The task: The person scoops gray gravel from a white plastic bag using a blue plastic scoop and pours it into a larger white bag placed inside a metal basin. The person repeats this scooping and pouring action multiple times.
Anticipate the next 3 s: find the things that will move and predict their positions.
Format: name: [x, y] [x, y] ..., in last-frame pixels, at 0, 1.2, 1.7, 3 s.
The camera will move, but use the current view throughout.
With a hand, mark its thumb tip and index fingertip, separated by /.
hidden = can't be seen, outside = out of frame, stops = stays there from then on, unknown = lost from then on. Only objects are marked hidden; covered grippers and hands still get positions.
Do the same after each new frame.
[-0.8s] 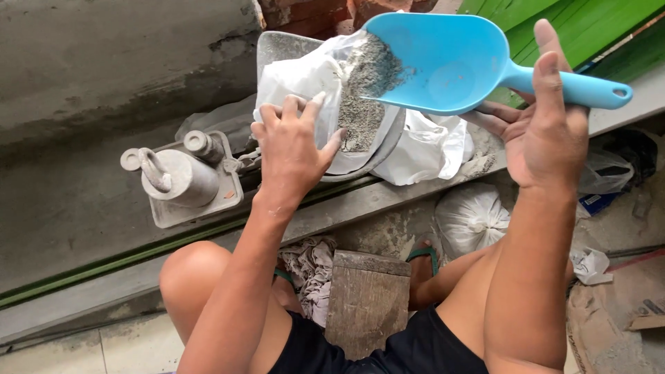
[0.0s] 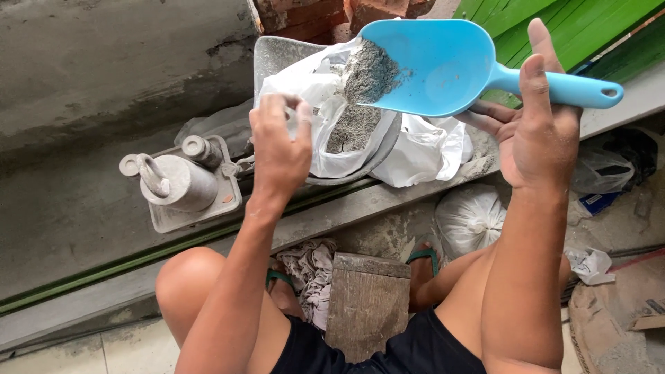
blue plastic scoop: [452, 69] [443, 68] [428, 72] [439, 58]
left hand: [304, 104]/[304, 111] [302, 109]/[303, 119] [287, 110]/[284, 120] [282, 82]/[245, 67]
right hand: [536, 65]/[538, 27] [528, 63]/[531, 23] [509, 65]/[511, 25] [481, 92]/[527, 23]

